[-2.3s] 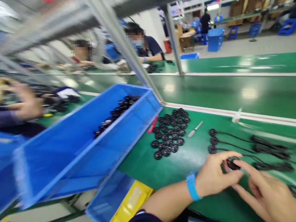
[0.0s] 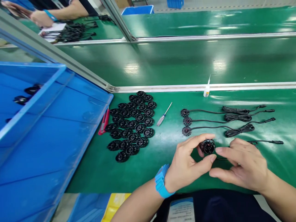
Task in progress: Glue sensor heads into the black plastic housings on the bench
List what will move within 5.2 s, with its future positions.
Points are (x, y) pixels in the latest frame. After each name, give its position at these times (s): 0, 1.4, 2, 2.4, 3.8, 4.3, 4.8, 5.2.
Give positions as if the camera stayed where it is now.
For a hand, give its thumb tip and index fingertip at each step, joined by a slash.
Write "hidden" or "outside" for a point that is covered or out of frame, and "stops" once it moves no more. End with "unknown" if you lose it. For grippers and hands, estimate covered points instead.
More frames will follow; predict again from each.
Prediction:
black round sensor housing with cable: (208, 147) (204, 145) (205, 145) (205, 150) (205, 158) (210, 156) (210, 154) (200, 149)
left hand: (215, 157)/(215, 137) (214, 158)/(208, 136) (215, 162)/(202, 139) (220, 174)/(202, 143) (220, 189)/(208, 149) (222, 199)/(204, 144) (209, 152)/(208, 147) (202, 146)/(202, 144)
right hand: (212, 167)/(216, 152) (213, 156)/(214, 153) (218, 154)/(217, 154) (218, 160)/(217, 156) (229, 179)/(215, 176) (222, 167)/(220, 164) (220, 153)/(220, 157) (215, 157)/(212, 142)

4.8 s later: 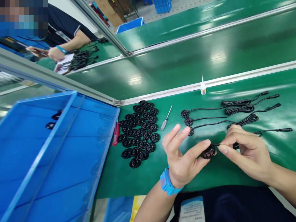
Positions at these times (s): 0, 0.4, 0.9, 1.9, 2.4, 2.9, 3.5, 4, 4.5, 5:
black round sensor housing with cable: (209, 151) (199, 147) (184, 167) (205, 195) (203, 189) (188, 167) (188, 130) stops
black round sensor housing with cable: hidden hidden hidden hidden hidden hidden outside outside outside (226, 150)
left hand: (210, 149)/(207, 144) (202, 143)/(200, 142) (185, 159)/(184, 159) (213, 185)/(200, 186) (221, 205)/(202, 172) (196, 165)/(194, 157) (190, 131)/(188, 124) (216, 147)/(220, 143) (213, 148)/(216, 142) (216, 152)/(212, 125)
right hand: (220, 149)/(221, 152) (216, 153)/(211, 139) (238, 151)/(234, 144) (221, 180)/(216, 180) (219, 179)/(217, 182) (260, 153)/(252, 140) (243, 114)/(246, 110) outside outside (218, 148)/(215, 131)

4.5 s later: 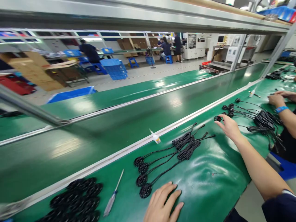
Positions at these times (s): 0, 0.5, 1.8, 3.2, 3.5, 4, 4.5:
black round sensor housing with cable: (218, 119) (155, 201) (158, 192) (160, 199) (161, 194) (163, 192) (160, 191)
left hand: (180, 203)/(181, 193) (164, 207)/(162, 178) (168, 195)/(169, 175) (163, 199)/(172, 185) (166, 200)/(170, 183) (169, 197)/(170, 182) (165, 203)/(167, 182)
right hand: (216, 121)/(218, 117) (170, 200)/(163, 183) (180, 191)/(179, 193) (182, 202)/(170, 195) (178, 201)/(172, 192) (178, 196)/(172, 188) (182, 189)/(177, 189)

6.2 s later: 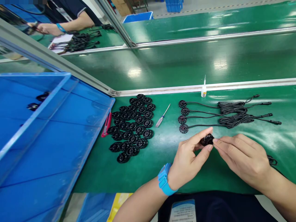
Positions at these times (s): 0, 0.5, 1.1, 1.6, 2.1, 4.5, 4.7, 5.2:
small white glue bottle: (204, 90) (204, 90) (204, 90) (236, 102) (274, 129) (267, 151) (267, 139) (265, 142)
left hand: (212, 148)/(212, 128) (214, 147)/(211, 129) (211, 143)/(208, 132) (211, 142)/(209, 133) (212, 141)/(210, 133) (212, 142)/(211, 136) stops
right hand: (220, 146)/(214, 144) (219, 145)/(219, 145) (208, 98)/(212, 87) (237, 103)/(228, 99) (292, 131)/(270, 125) (281, 166)/(269, 149) (286, 144)/(268, 137) (261, 142)/(255, 139)

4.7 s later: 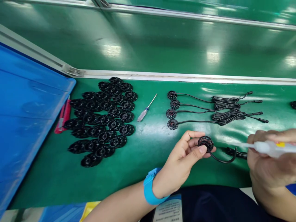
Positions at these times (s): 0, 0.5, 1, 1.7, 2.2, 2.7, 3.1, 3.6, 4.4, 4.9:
black round sensor housing with cable: (205, 144) (205, 146) (205, 146) (204, 146) (202, 140) (196, 142) (199, 147) (207, 165) (208, 168) (204, 168)
small white glue bottle: (274, 149) (270, 151) (273, 155) (213, 81) (206, 82) stops
left hand: (208, 145)/(205, 137) (207, 146)/(205, 139) (207, 147)/(204, 140) (207, 148)/(203, 139) (206, 144)/(200, 135) (199, 147)/(193, 138) (202, 151)/(197, 144) (210, 174)/(206, 155) (217, 186)/(205, 161) (211, 182)/(202, 163)
right hand: outside/(270, 143) (265, 150)/(256, 144) (272, 153)/(262, 147) (207, 81)/(211, 77) (230, 98)/(238, 82) (232, 155)/(235, 137) (212, 168)/(213, 160) (220, 182)/(222, 182) (222, 178)/(222, 181) (219, 177)/(219, 180)

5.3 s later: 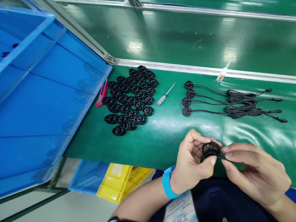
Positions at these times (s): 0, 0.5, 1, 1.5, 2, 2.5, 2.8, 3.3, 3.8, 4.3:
black round sensor housing with cable: (211, 149) (210, 151) (209, 156) (208, 160) (210, 161) (211, 162) (211, 162) (212, 158) (223, 139) (220, 128)
left hand: (220, 159)/(207, 146) (219, 164)/(204, 148) (216, 169)/(205, 152) (214, 172)/(199, 156) (214, 175)/(201, 159) (220, 183)/(198, 158) (220, 181)/(199, 159) (222, 177)/(206, 155) (230, 157)/(225, 131) (225, 135)/(220, 121)
right hand: (225, 161)/(226, 160) (223, 162)/(224, 164) (220, 173)/(220, 171) (221, 173)/(218, 171) (228, 172)/(224, 174) (226, 172)/(224, 174) (226, 172)/(224, 174) (227, 167)/(231, 174) (232, 152)/(237, 152) (229, 140)/(231, 141)

